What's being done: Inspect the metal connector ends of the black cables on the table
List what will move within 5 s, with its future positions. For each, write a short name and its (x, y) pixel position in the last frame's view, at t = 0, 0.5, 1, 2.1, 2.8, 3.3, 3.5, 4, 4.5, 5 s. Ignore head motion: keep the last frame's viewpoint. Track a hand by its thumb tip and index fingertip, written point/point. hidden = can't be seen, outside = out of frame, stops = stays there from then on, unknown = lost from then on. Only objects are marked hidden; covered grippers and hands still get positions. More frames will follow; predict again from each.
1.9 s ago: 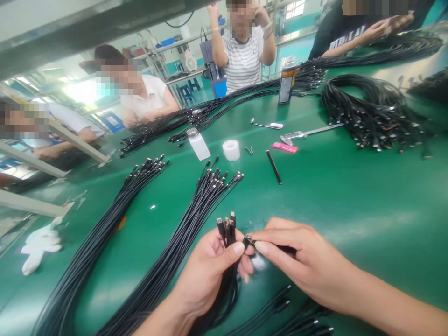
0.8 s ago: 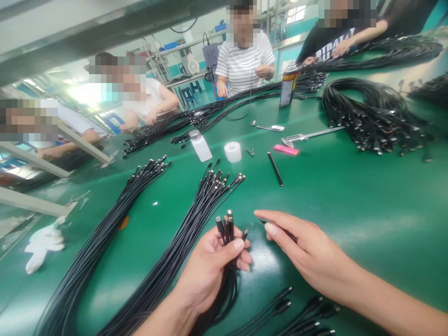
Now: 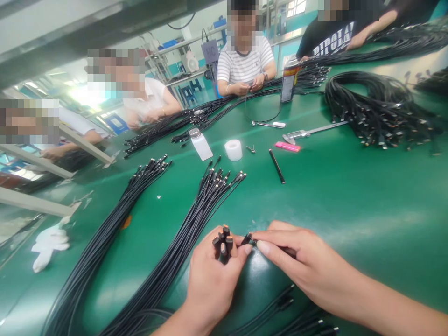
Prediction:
slim black trimming tool: (283, 250) (284, 251) (285, 252) (286, 246) (286, 249) (286, 249) (285, 249) (287, 246) (285, 241) (285, 248)
left hand: (250, 244)/(241, 250) (250, 245)/(242, 254) (247, 246)/(242, 256) (249, 245)/(233, 259) (252, 247)/(235, 262) (253, 247)/(234, 262) (253, 247)/(236, 262) (252, 247)/(234, 261) (261, 253)/(247, 257) (267, 259)/(254, 261)
right hand: (260, 244)/(257, 267) (258, 242)/(257, 267) (259, 245)/(263, 272) (262, 239)/(252, 255) (260, 244)/(247, 260) (261, 243)/(248, 260) (260, 244)/(246, 258) (262, 239)/(257, 261) (263, 239)/(258, 246) (264, 242)/(266, 257)

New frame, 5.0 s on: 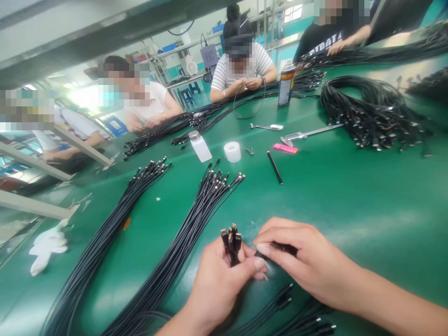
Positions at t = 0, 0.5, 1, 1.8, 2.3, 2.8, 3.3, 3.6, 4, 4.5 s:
bunch of black cables with metal connectors: (232, 254) (230, 251) (230, 251) (231, 250) (233, 248) (226, 248) (236, 249) (239, 252) (237, 251) (236, 249)
slim black trimming tool: (283, 247) (276, 241) (281, 237) (284, 241) (285, 236) (296, 216) (285, 240) (285, 244) (284, 245) (286, 249)
left hand: (266, 258)/(254, 261) (242, 229)/(243, 231) (249, 239)/(238, 231) (249, 239)/(243, 236) (248, 236)/(247, 237) (254, 238)/(247, 244) (266, 245)/(262, 243) (270, 249)/(266, 250) (264, 246)/(255, 242) (254, 238)/(260, 266)
right hand: (263, 242)/(265, 256) (265, 242)/(261, 236) (266, 233)/(253, 231) (264, 235)/(248, 235) (266, 235)/(255, 232) (276, 219)/(278, 227) (284, 243)/(281, 248) (270, 243)/(256, 235) (267, 245)/(246, 234) (269, 247)/(262, 260)

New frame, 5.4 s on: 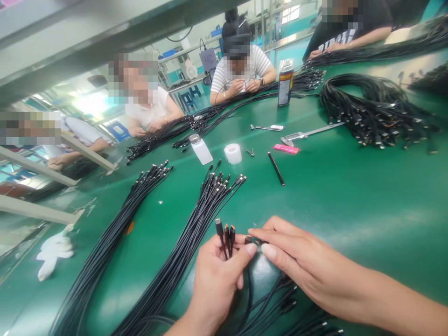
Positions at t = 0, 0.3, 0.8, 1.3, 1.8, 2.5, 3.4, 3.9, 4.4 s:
bunch of black cables with metal connectors: (229, 250) (230, 255) (233, 258) (233, 258) (232, 257) (230, 254) (238, 260) (238, 259) (234, 250)
slim black trimming tool: (281, 250) (286, 257) (288, 259) (287, 259) (288, 259) (287, 245) (288, 249) (289, 246) (290, 239)
left hand: (255, 244)/(246, 243) (256, 246)/(250, 248) (255, 248)/(249, 250) (254, 249)/(250, 252) (255, 249)/(250, 251) (258, 245)/(248, 247) (262, 252)/(254, 255) (261, 252)/(254, 252) (250, 241)/(252, 239)
right hand: (262, 251)/(251, 255) (264, 252)/(250, 264) (265, 250)/(256, 266) (264, 251)/(260, 269) (265, 249)/(262, 270) (266, 239)/(259, 252) (269, 248)/(264, 261) (273, 246)/(272, 259) (281, 239)/(277, 250)

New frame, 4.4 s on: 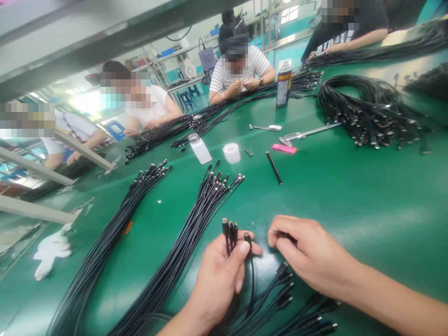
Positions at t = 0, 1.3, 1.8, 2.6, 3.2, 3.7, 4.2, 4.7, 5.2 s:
slim black trimming tool: (287, 237) (285, 249) (285, 249) (285, 249) (287, 245) (287, 246) (287, 243) (287, 235) (289, 231)
left hand: (248, 239)/(250, 237) (256, 244)/(257, 236) (257, 244)/(259, 238) (258, 245)/(261, 239) (253, 242)/(255, 237) (258, 245)/(259, 239) (258, 245)/(260, 240) (255, 243)/(249, 232) (243, 232)/(242, 236)
right hand: (279, 237)/(274, 248) (266, 246)/(265, 265) (266, 248)/(260, 261) (266, 248)/(270, 268) (266, 242)/(268, 262) (264, 245)/(268, 265) (267, 242)/(264, 260) (270, 231)/(262, 233) (271, 226)/(266, 228)

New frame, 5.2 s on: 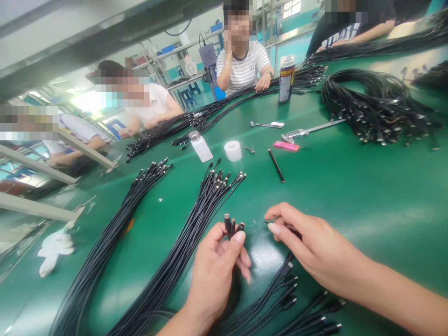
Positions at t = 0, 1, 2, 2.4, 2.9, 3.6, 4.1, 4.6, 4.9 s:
bunch of black cables with metal connectors: (232, 243) (234, 242) (234, 242) (234, 244) (238, 245) (240, 246) (224, 244) (232, 250) (234, 254)
slim black trimming tool: (291, 230) (289, 238) (288, 237) (285, 238) (283, 244) (285, 254) (285, 253) (286, 255) (287, 256)
left hand: (244, 231)/(244, 235) (248, 236)/(246, 233) (241, 230)/(244, 230) (243, 235)/(235, 236) (248, 238)/(242, 231) (248, 244)/(244, 237) (239, 233)/(232, 244) (250, 245)/(235, 255) (248, 248)/(238, 261)
right hand: (274, 225)/(268, 227) (269, 232)/(252, 225) (268, 230)/(252, 225) (267, 235)/(256, 235) (261, 242)/(251, 246) (260, 248)/(245, 258) (261, 247)/(243, 250) (260, 249)/(248, 262) (261, 249)/(255, 268)

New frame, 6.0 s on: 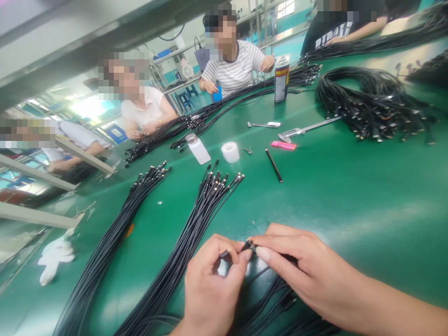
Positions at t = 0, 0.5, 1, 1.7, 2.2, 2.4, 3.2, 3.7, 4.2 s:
bunch of black cables with metal connectors: (233, 258) (228, 255) (233, 257) (233, 252) (234, 247) (236, 248) (235, 250) stops
slim black trimming tool: (286, 258) (285, 250) (287, 252) (288, 239) (288, 247) stops
left hand: (246, 252)/(238, 268) (247, 249)/(234, 262) (250, 251)/(237, 266) (250, 248)/(238, 256) (245, 240)/(247, 235) (247, 242)/(252, 238) (249, 245)/(242, 253) (251, 247)/(243, 256) (252, 250)/(242, 261)
right hand: (260, 248)/(259, 274) (261, 242)/(259, 264) (260, 246)/(261, 272) (264, 234)/(255, 237) (262, 242)/(257, 261) (261, 244)/(260, 268) (260, 246)/(252, 263) (260, 244)/(253, 264) (263, 243)/(261, 266)

